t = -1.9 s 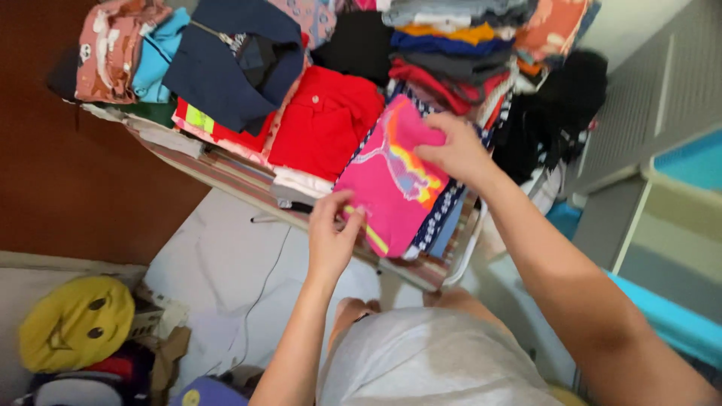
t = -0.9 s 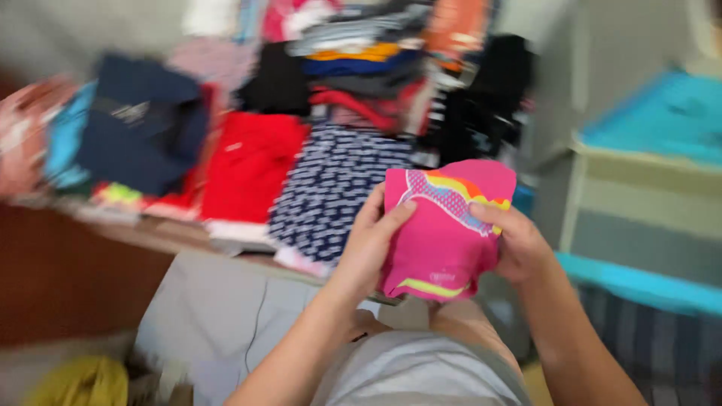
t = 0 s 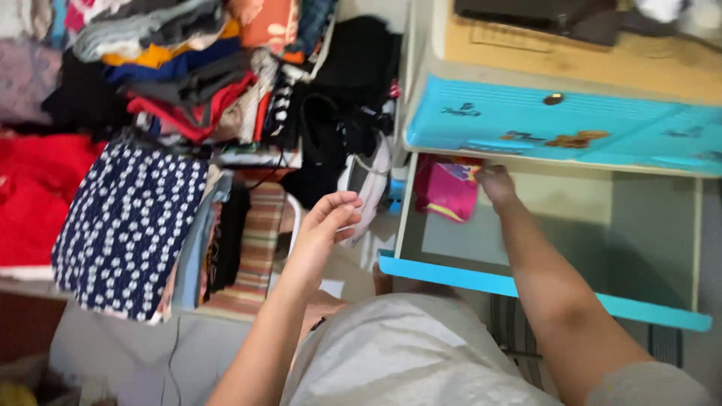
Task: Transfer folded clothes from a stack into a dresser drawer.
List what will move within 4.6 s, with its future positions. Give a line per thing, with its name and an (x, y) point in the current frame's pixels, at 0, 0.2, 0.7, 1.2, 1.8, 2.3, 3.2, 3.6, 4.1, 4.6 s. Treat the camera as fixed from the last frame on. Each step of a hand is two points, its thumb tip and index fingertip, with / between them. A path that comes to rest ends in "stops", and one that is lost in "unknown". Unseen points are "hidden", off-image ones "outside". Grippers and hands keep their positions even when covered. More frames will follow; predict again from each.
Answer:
pink graphic shirt: (448, 187) (448, 177) (444, 166) (446, 169) (452, 166) stops
navy floral folded clothes bundle: (130, 231) (130, 231) (130, 231) (130, 231) (130, 231) (130, 231) (113, 203) (118, 223) (143, 189) (97, 219)
left hand: (346, 207)/(355, 197) (338, 205)/(344, 197) (342, 199)/(347, 189) (339, 198)/(345, 188) (266, 222)/(265, 208) (176, 278)/(115, 242) (112, 250)/(108, 239) (169, 295)/(115, 249) (123, 225)/(143, 228) (139, 277)/(112, 244)
right hand: (475, 172)/(488, 167) (440, 193)/(448, 157) (435, 171)/(436, 144) (433, 182)/(437, 159) (387, 168)/(389, 174) (204, 191)/(214, 161) (192, 203)/(188, 188) (202, 241)/(202, 220) (216, 243)/(223, 219) (158, 210)/(150, 209)

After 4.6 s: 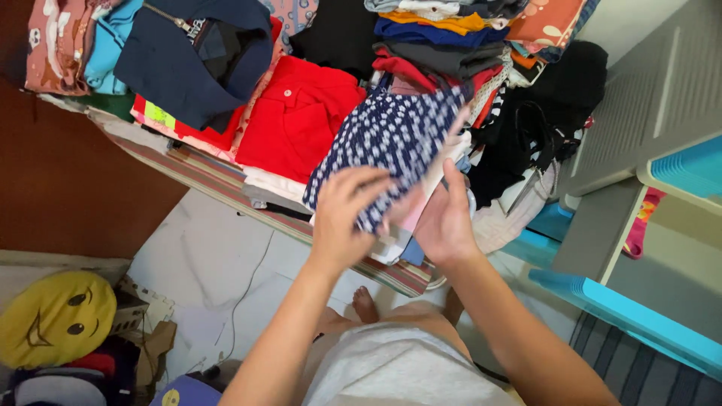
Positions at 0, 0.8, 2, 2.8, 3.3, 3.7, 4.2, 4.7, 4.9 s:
navy floral folded clothes bundle: (393, 152) (601, 225) (579, 228) (629, 226) stops
light blue and pink folded clothes bundle: (413, 253) (413, 253) (413, 253) (413, 253) (413, 253) (413, 253) (383, 174) (373, 172) (385, 161)
left hand: (383, 222)/(389, 181) (492, 212)/(501, 197) (565, 265)/(567, 252) (537, 232)/(541, 220) (343, 238)/(348, 207) (310, 222)/(310, 207) (329, 232)/(334, 237) (333, 201)/(339, 194) (357, 205)/(355, 197)
right hand: (443, 166)/(407, 160) (628, 235)/(598, 230) (618, 195)/(609, 192) (613, 236)/(616, 226) (415, 213)/(408, 203) (339, 237)/(335, 194) (390, 179)/(383, 174) (356, 236)/(356, 186) (390, 202)/(387, 174)

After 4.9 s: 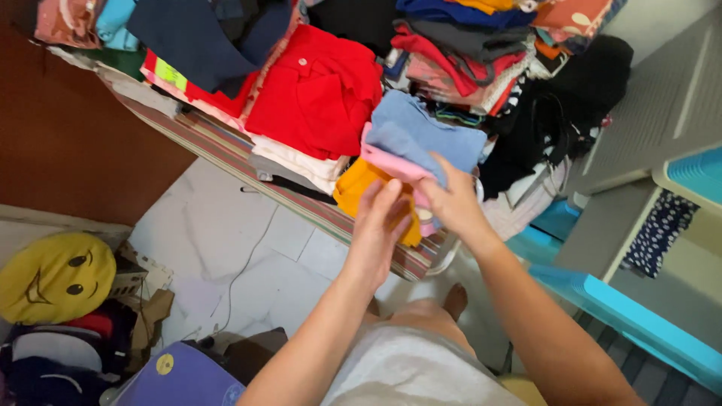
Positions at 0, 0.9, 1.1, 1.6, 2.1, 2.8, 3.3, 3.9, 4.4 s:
light blue and pink folded clothes bundle: (423, 144) (670, 251) (692, 300) (638, 255) (640, 229) (651, 239) (664, 245) stops
yellow and purple-lettered black shirt bundle: (367, 192) (367, 192) (367, 192) (367, 192) (367, 192) (367, 192) (367, 192) (375, 170) (395, 178)
left hand: (390, 189)/(384, 181) (577, 243)/(555, 217) (596, 230)/(585, 214) (630, 245)/(627, 237) (609, 241)/(604, 231) (544, 219)/(544, 207) (373, 229)/(350, 217) (419, 224)/(384, 179) (419, 191)/(398, 171)
right hand: (419, 189)/(418, 160) (701, 256)/(662, 243) outside/(709, 291) (685, 250)/(663, 238) (681, 200)/(683, 194) (620, 222)/(626, 210) (444, 193)/(450, 174) (417, 204)/(411, 191) (443, 193)/(455, 181)

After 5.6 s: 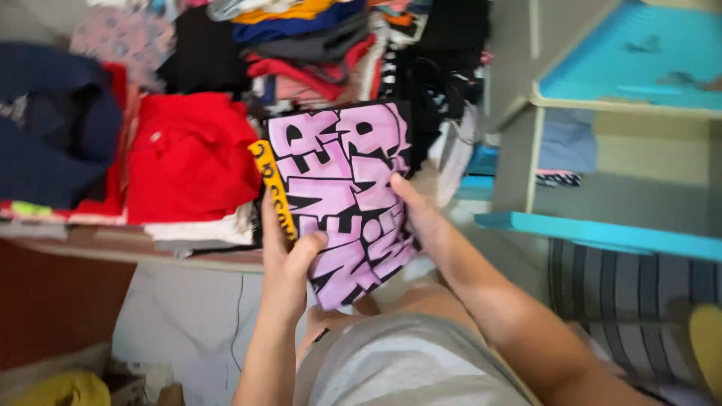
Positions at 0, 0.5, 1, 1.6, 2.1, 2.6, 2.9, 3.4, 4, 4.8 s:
yellow and purple-lettered black shirt bundle: (341, 201) (549, 210) (596, 203) (633, 183) (554, 147) (571, 146) (564, 158) stops
plain black folded shirt: (311, 185) (311, 185) (311, 185) (311, 185) (311, 185) (311, 185) (311, 185) (311, 185) (291, 185) (523, 196)
left hand: (319, 236)/(288, 177) (548, 209)/(514, 172) (594, 202)/(564, 167) (528, 181)/(522, 171) (515, 168)/(511, 160) (490, 181)/(487, 175) (453, 188)/(448, 177) (328, 233)/(320, 221) (309, 207)/(291, 194) (488, 153)/(473, 109)
right hand: (393, 178)/(374, 179) (571, 216)/(536, 208) (627, 205)/(593, 180) (659, 189)/(634, 180) (590, 111)/(566, 113) (530, 138)/(534, 113) (531, 135)/(534, 119) (362, 200)/(359, 191) (333, 203)/(323, 193) (551, 187)/(519, 190)

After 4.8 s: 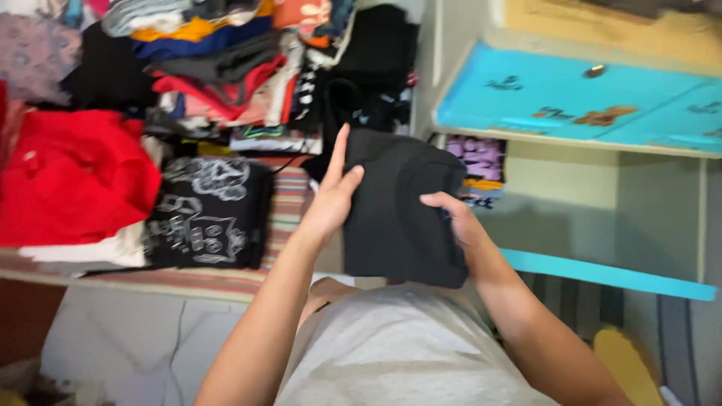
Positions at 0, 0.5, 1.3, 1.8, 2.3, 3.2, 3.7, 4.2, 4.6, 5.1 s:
plain black folded shirt: (404, 209) (493, 178) (478, 154) (465, 157) (474, 156) (471, 150) stops
black shirt with white drawings: (209, 212) (209, 212) (209, 212) (209, 212) (209, 212) (209, 212) (165, 215) (275, 209) (343, 203) (481, 192)
left hand: (361, 170)/(346, 125) (387, 189)/(387, 174) (400, 194)/(405, 174) (408, 193)/(414, 173) (415, 195)/(418, 180) (207, 260)/(184, 242) (211, 233)/(168, 213) (229, 228)/(263, 218) (340, 201)/(324, 179) (460, 193)/(435, 163)
right hand: (427, 199)/(406, 202) (519, 168)/(503, 169) (507, 103)/(498, 98) (481, 129)/(505, 118) (446, 144)/(457, 121) (239, 217)/(240, 206) (210, 209)/(205, 204) (306, 209)/(296, 206) (395, 206)/(401, 176) (505, 199)/(482, 197)

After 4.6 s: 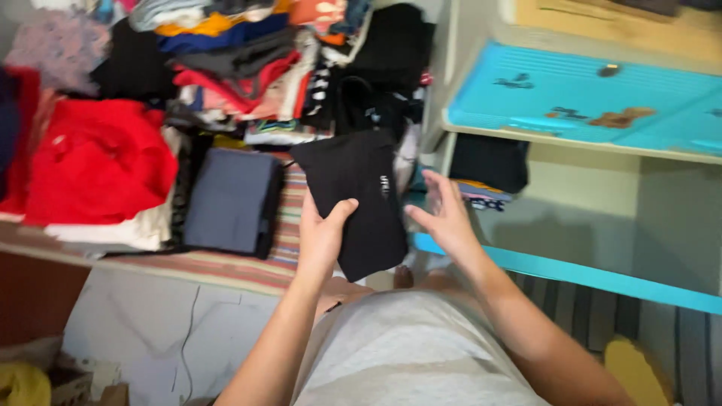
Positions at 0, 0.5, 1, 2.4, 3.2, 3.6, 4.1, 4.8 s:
black shirt with white drawings: (355, 203) (490, 202) (502, 213) (482, 177) (476, 170) (492, 175) (485, 174) (487, 180)
plastic drawer with blue front: (587, 214) (587, 214) (587, 214) (580, 237) (589, 226) stops
left hand: (352, 201)/(338, 178) (475, 200)/(451, 168) (443, 208)/(423, 191) (434, 236)/(433, 200) (434, 235)/(433, 200) (435, 235)/(434, 197) (437, 234)/(431, 196) (446, 236)/(436, 202)
right hand: (408, 209)/(416, 180) (522, 209)/(499, 206) (547, 216)/(525, 210) (510, 161)/(515, 157) (458, 155)/(469, 127) (457, 180)/(459, 149) (543, 179)/(546, 167) (526, 159)/(497, 163)

